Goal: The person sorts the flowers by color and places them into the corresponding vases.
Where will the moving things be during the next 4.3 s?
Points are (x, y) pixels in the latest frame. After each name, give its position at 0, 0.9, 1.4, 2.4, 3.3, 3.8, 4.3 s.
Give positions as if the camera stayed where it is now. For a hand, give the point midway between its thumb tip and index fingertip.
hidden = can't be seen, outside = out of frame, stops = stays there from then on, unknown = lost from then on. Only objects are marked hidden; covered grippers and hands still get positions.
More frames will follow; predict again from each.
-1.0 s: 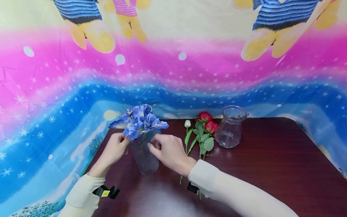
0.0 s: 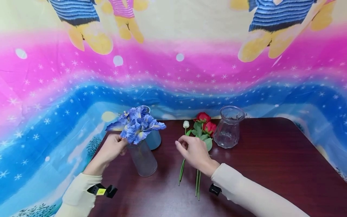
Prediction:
blue iris flower: (140, 125) (130, 122) (123, 118) (112, 109) (116, 106) stops
tall frosted glass vase: (143, 157) (137, 151) (130, 145) (122, 136) (126, 134) (127, 135) (130, 139)
left hand: (125, 145) (117, 143) (113, 137) (104, 127) (113, 123) stops
right hand: (178, 145) (184, 144) (187, 145) (191, 147) (192, 147) (193, 148) (195, 149)

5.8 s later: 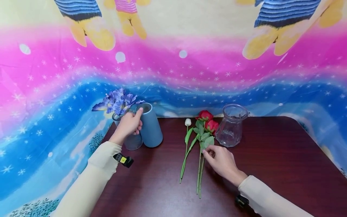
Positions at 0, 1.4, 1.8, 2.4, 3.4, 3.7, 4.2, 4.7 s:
blue ceramic vase: (150, 126) (151, 128) (153, 133) (155, 143) stops
left hand: (143, 118) (137, 123) (137, 125) (137, 134) stops
right hand: (206, 154) (206, 156) (206, 156) (207, 156) (200, 155) (195, 155) (192, 154) (190, 155)

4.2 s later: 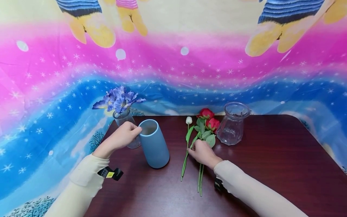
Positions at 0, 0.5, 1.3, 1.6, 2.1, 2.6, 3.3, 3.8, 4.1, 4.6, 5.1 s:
pale yellow tulip: (194, 140) (194, 140) (192, 141) (191, 141) (190, 138) (188, 130) (183, 115) (173, 98) (165, 88) (154, 77) (152, 77)
right hand: (193, 152) (191, 153) (193, 149) (194, 149) (193, 147) (190, 143) (183, 133) (172, 121) (164, 114) (154, 106) (151, 106)

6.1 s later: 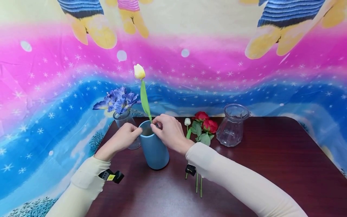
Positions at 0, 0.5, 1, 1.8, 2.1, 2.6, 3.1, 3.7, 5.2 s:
pale yellow tulip: (145, 100) (145, 102) (141, 117) stops
white tulip: (188, 134) (188, 134) (188, 134) (188, 134) (188, 134) (188, 134) (188, 134) (188, 142) (186, 143)
right hand: (153, 126) (153, 127) (153, 127) (168, 121) (176, 126) (186, 139) (189, 148) stops

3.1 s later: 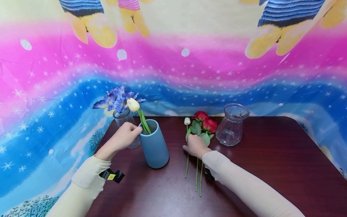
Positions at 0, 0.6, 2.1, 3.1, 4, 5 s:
white tulip: (188, 141) (188, 141) (186, 142) (183, 141) (179, 132) (178, 111)
right hand: (188, 147) (189, 150) (190, 148) (188, 148) (184, 147) (180, 128)

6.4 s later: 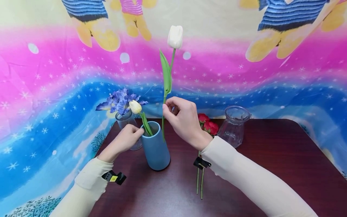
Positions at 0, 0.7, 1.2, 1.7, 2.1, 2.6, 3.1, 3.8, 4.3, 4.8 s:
white tulip: (167, 83) (165, 75) (157, 89) (152, 99) (150, 104) (150, 111) (154, 117) stops
right hand: (165, 107) (160, 98) (156, 110) (155, 122) (155, 127) (156, 128) (160, 129) (172, 134) (180, 137) (184, 138)

